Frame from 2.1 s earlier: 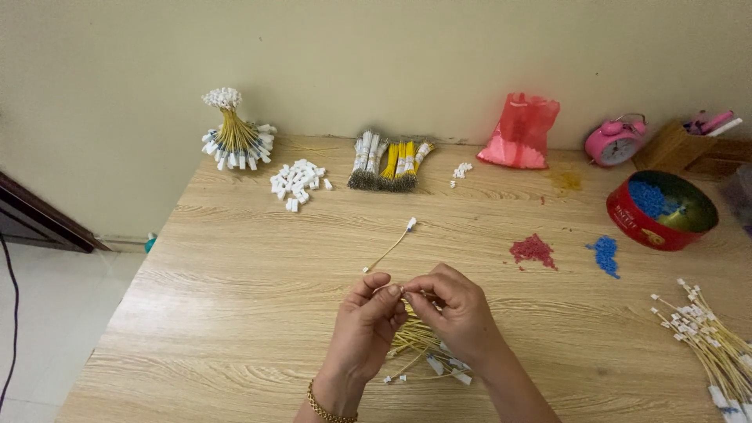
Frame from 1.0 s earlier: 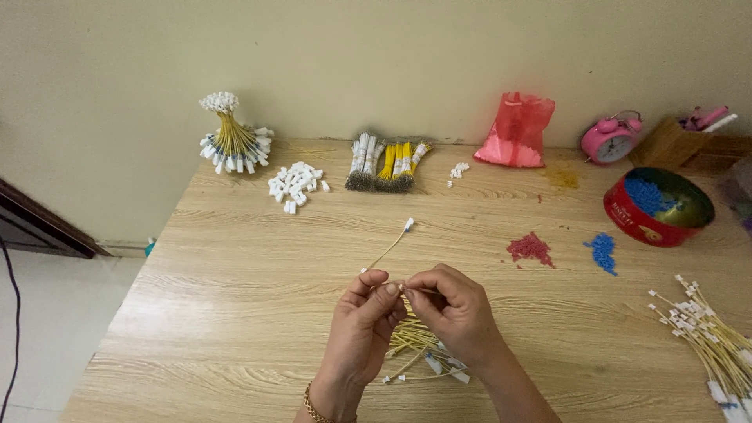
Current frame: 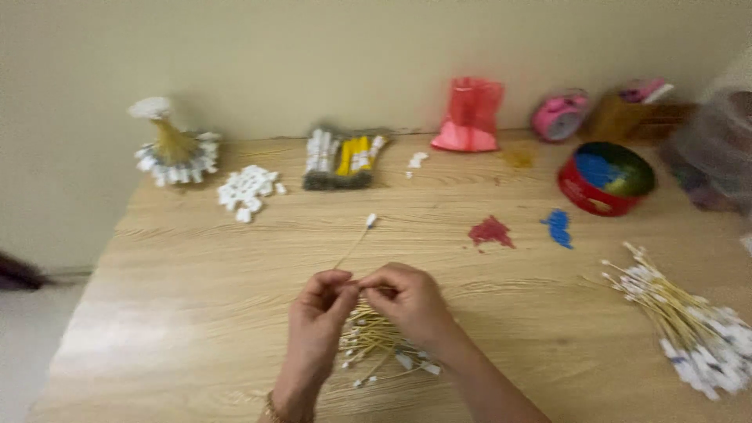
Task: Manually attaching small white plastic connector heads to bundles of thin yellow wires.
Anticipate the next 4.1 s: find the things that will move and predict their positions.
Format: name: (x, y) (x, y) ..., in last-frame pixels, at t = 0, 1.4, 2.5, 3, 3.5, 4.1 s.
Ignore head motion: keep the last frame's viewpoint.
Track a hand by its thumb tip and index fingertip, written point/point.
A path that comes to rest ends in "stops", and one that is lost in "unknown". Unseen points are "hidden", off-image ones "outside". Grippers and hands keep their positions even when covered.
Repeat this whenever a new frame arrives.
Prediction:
single yellow wire with white connectors: (355, 246) (374, 255) (360, 287) (362, 287) (366, 290) (370, 291)
left hand: (351, 289)/(349, 278) (339, 273)/(340, 265) (348, 288)/(346, 276) (350, 289)/(348, 274) stops
right hand: (367, 293)/(363, 286) (385, 281)/(379, 274) (362, 295)/(359, 284) (365, 296)/(362, 287) (374, 298)/(365, 293) (374, 296)/(370, 293)

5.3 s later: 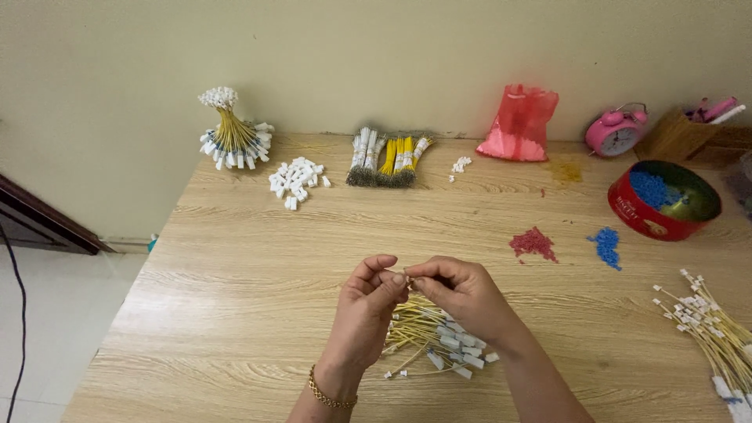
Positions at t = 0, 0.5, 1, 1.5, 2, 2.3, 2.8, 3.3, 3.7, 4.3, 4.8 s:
bundle of yellow wires with white connectors: (431, 331) (431, 331) (412, 316) (419, 293) (416, 270) (407, 279) (399, 277) (399, 270) (394, 267) (398, 277) (396, 257)
left hand: (397, 277)/(395, 261) (390, 272)/(390, 262) (363, 301)/(363, 286) (403, 332)/(376, 285) (427, 311)/(393, 234) (431, 310)/(391, 236) (427, 268)/(411, 237) (421, 256)/(420, 259) (421, 236)/(420, 232) (417, 230)/(412, 216) (408, 198)/(409, 198)
right hand: (419, 285)/(408, 277) (395, 296)/(401, 249) (419, 356)/(406, 286) (424, 287)/(427, 256) (407, 266)/(401, 250) (397, 271)/(406, 241) (386, 259)/(395, 229) (399, 257)/(410, 181) (375, 256)/(364, 206) (384, 247)/(373, 225) (388, 276)/(392, 236)

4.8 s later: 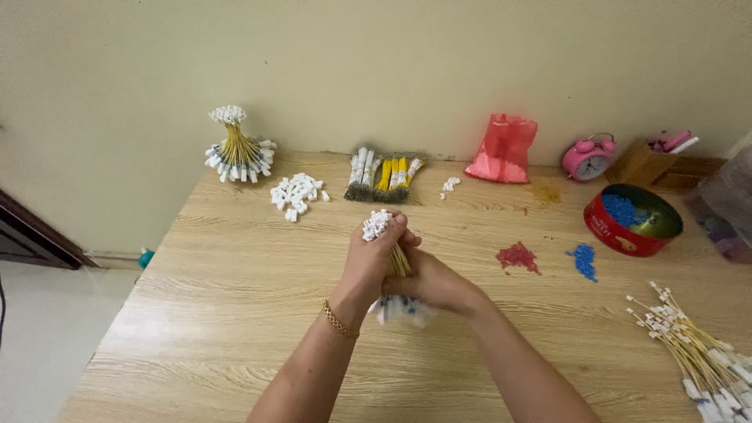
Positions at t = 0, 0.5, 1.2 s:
bundle of yellow wires with white connectors: (394, 266) (404, 285) (411, 300)
left hand: (402, 218)/(402, 218) (410, 244)/(420, 256) (420, 270)/(421, 286)
right hand: (381, 292)/(385, 254) (392, 294)/(379, 295) (475, 259)/(487, 217)

